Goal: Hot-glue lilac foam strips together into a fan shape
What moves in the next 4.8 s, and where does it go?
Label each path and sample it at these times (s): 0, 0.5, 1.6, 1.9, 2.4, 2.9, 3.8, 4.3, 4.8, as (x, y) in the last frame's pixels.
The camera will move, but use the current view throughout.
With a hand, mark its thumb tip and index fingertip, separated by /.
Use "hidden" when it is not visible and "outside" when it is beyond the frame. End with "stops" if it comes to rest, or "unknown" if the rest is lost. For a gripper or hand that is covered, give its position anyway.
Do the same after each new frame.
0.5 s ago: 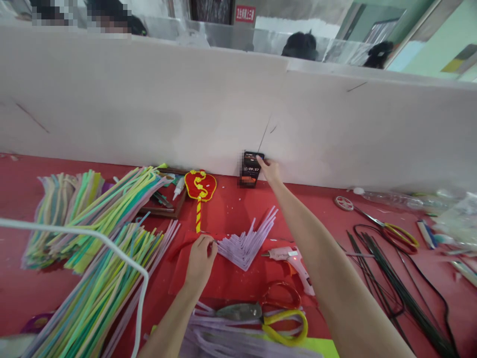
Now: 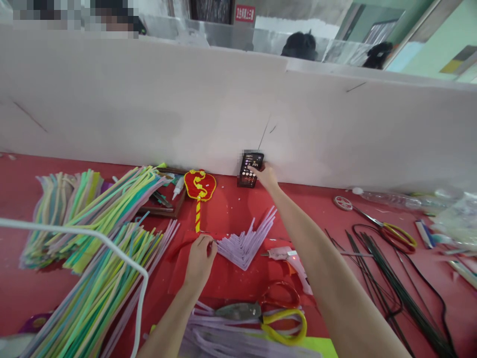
right hand: (251, 166)/(258, 166) (255, 170)/(256, 171) (253, 160)/(256, 164) (251, 166)/(256, 163) (257, 157)/(258, 167) (258, 156)/(257, 167) (264, 197)/(261, 196) (255, 185)/(259, 179) (249, 180)/(251, 179)

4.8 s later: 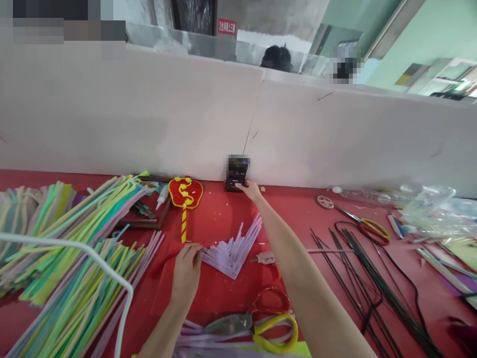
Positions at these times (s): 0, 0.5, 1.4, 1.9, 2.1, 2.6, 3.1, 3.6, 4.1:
right hand: (236, 185)/(239, 183) (237, 184)/(239, 183) (240, 177)/(239, 174) (242, 178)/(240, 175) (241, 176)/(239, 174) (242, 162)/(241, 165) (249, 164)/(241, 166) (244, 166)/(240, 168) (258, 172)/(251, 176)

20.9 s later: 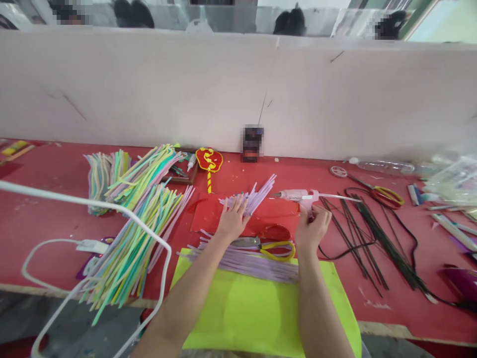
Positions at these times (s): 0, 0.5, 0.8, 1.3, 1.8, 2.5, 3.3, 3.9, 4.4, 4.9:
lilac strip fan: (248, 201) (248, 201) (248, 201) (248, 201) (248, 201) (247, 201) (246, 200) (248, 198) (249, 190) (259, 200)
pink hot glue gun: (302, 198) (304, 198) (303, 197) (310, 199) (301, 209) stops
left hand: (248, 215)/(248, 200) (254, 217)/(254, 202) (259, 221)/(257, 206) (256, 219)/(256, 202) (218, 202)/(220, 196) (221, 208)/(226, 204) (227, 203)/(227, 194) (240, 210)/(245, 200) (234, 200)/(239, 191) (245, 204)/(243, 199)
right hand: (303, 208)/(308, 208) (304, 207)/(309, 208) (303, 208)/(308, 208) (310, 208)/(315, 210) (306, 215)/(308, 217) (252, 216)/(253, 204) (256, 218)/(251, 206) (258, 218)/(249, 207) (260, 210)/(257, 205) (270, 207)/(267, 214)

